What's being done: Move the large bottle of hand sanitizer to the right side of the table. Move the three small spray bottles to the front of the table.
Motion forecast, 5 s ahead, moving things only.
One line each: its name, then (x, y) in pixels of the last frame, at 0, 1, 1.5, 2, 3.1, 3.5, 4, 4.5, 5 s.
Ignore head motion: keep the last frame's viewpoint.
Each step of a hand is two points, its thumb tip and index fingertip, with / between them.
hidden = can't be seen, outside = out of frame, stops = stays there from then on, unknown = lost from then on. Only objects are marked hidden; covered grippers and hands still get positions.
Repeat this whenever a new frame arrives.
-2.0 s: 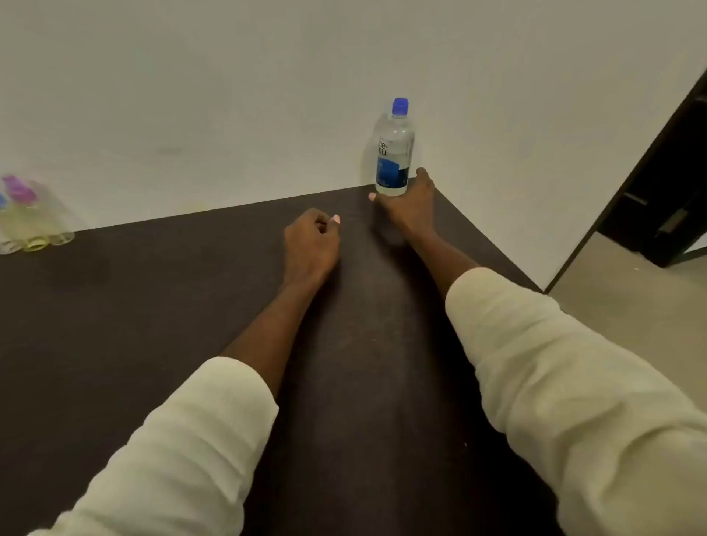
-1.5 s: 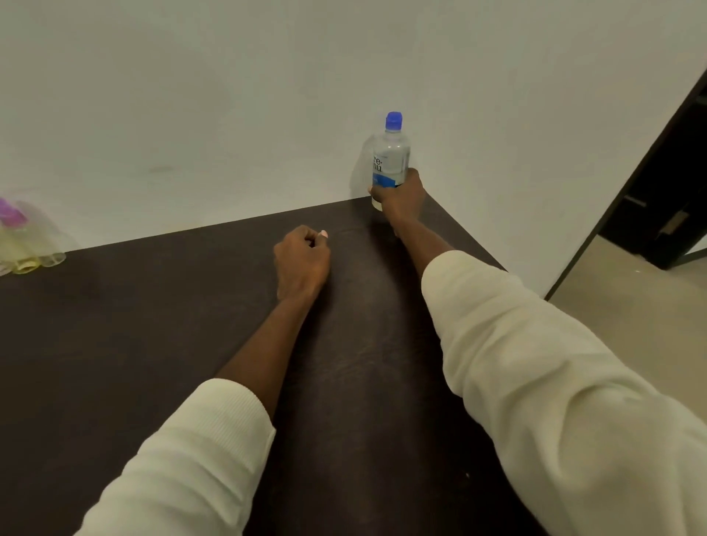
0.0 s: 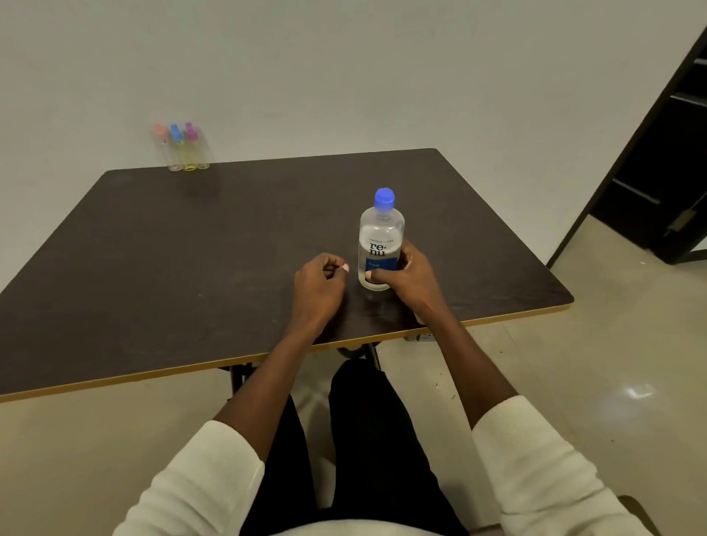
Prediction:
small spray bottle with pink top: (168, 150) (168, 150) (168, 150) (169, 150) (168, 183) (241, 247) (239, 254) (248, 254) (250, 251)
small clear spray bottle, purple-topped: (197, 149) (197, 149) (197, 149) (197, 147) (220, 189) (281, 243) (266, 255) (283, 255) (283, 253)
purple spray nozzle with tube: (191, 132) (191, 132) (191, 132) (193, 133) (217, 170) (281, 220) (260, 235) (280, 234) (282, 232)
left hand: (343, 266)/(347, 263) (180, 203)/(181, 202) (169, 168)/(155, 160) (175, 160)/(159, 148) (184, 197)/(174, 187) (253, 264)/(245, 248) (249, 271)/(236, 252) (258, 273)/(243, 251) (263, 275)/(247, 253)
right hand: (366, 275)/(381, 243) (231, 206)/(238, 200) (195, 175)/(214, 163) (191, 161)/(205, 154) (215, 206)/(224, 201) (275, 264)/(279, 250) (272, 276)/(259, 265) (285, 274)/(281, 259) (282, 275)/(280, 255)

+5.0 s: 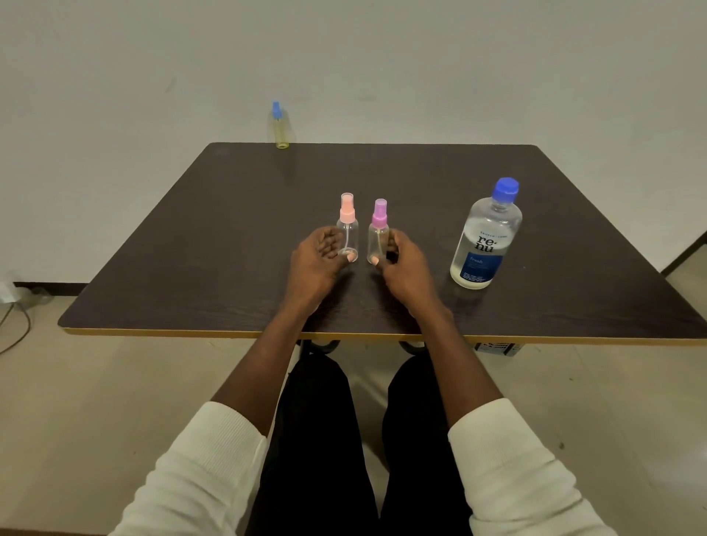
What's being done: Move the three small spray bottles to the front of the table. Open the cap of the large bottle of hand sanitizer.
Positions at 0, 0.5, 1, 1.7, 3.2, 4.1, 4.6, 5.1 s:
yellow spray bottle with blue top: (279, 125) (279, 125) (279, 125) (277, 124) (304, 241) (313, 233) stops
left hand: (355, 254)/(341, 231) (320, 247)/(311, 227) (211, 213)/(213, 210) (230, 159)/(229, 171) (314, 254)/(303, 232) (323, 246)/(304, 227) (289, 240)/(273, 233) (503, 273)/(457, 221)
right hand: (372, 257)/(374, 237) (386, 244)/(400, 234) (263, 214)/(268, 208) (268, 133)/(287, 132) (315, 275)/(314, 249) (372, 265)/(369, 260) (373, 262)/(372, 257) (526, 196)/(551, 195)

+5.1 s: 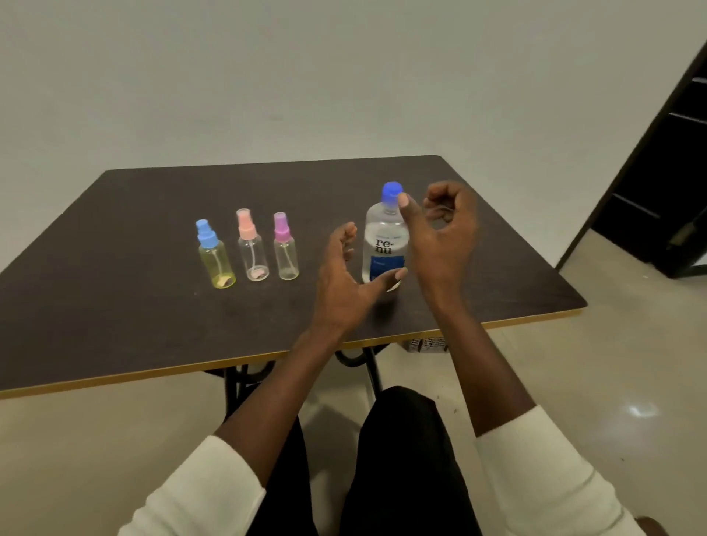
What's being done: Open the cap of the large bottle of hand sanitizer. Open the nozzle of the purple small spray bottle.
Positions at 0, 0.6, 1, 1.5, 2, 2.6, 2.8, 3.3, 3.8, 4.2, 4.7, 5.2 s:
blue screw cap: (392, 192) (390, 189) (391, 190) (388, 192) (424, 202) (411, 260) (410, 259) stops
small clear spray bottle, purple-topped: (285, 250) (285, 250) (285, 250) (285, 250) (285, 250) (285, 250) (285, 250) (285, 250) (285, 250) (285, 250) (289, 255) (296, 275)
purple spray nozzle with tube: (282, 228) (282, 228) (282, 228) (282, 228) (282, 228) (282, 228) (282, 228) (282, 228) (282, 228) (282, 228) (277, 231) (285, 242)
left hand: (402, 272)/(357, 227) (405, 257)/(369, 226) (403, 260)/(370, 227) (403, 261)/(368, 228) (403, 259)/(369, 228) (403, 256)/(367, 226) (402, 256)/(365, 225) (349, 230)/(339, 228) (298, 240)/(266, 227) (303, 244)/(268, 233) (299, 249)/(296, 254) (273, 241)/(281, 227)
right hand: (405, 196)/(428, 194) (377, 194)/(391, 184) (378, 200)/(393, 187) (381, 204)/(392, 186) (424, 207)/(433, 199) (404, 265)/(411, 239) (402, 269)/(412, 237) (389, 232)/(412, 212) (352, 240)/(388, 206) (352, 231)/(396, 200) (324, 281)/(313, 243) (290, 290)/(282, 270)

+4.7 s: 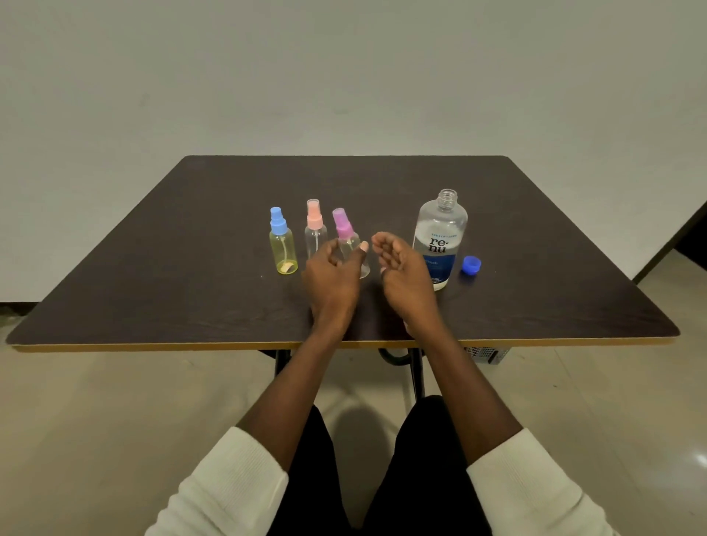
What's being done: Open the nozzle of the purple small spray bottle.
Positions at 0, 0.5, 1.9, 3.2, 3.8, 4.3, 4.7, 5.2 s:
small clear spray bottle, purple-topped: (351, 248) (357, 268) (360, 270) (344, 262) stops
purple spray nozzle with tube: (342, 223) (351, 235) (355, 235) (251, 262) (249, 271) (248, 278) (242, 281) (238, 282)
left hand: (363, 243)/(359, 247) (341, 233)/(348, 220) (358, 234)/(352, 224) (259, 256)/(250, 274) (253, 257)/(241, 274) (240, 260)/(238, 275) (236, 261)/(232, 274) (236, 263)/(231, 277)
right hand: (383, 277)/(375, 239) (352, 283)/(345, 263) (351, 286)/(353, 260) (332, 274)/(343, 248) (334, 280)/(341, 253) (333, 280)/(338, 253) (335, 281)/(341, 259) (335, 281)/(342, 260)

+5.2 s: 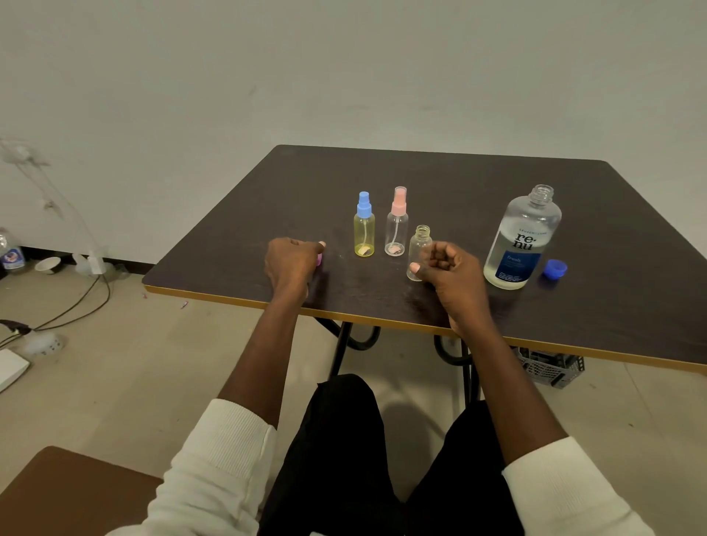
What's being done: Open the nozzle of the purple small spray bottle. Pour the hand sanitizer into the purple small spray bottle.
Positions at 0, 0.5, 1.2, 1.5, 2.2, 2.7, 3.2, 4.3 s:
small clear spray bottle, purple-topped: (420, 253) (420, 252) (422, 249) (450, 251) (462, 252) stops
left hand: (321, 240)/(317, 252) (310, 237)/(306, 252) (364, 211)/(358, 214) (459, 260)/(449, 239) (477, 256)/(463, 232) (471, 253)/(457, 231) (475, 255)/(465, 231) (474, 255)/(467, 228)
right hand: (412, 266)/(421, 247) (412, 266)/(420, 247) (416, 262)/(430, 247) (447, 263)/(458, 251) (500, 228)/(540, 210) (491, 234)/(521, 206) (493, 257)/(517, 199) (501, 257)/(512, 198)

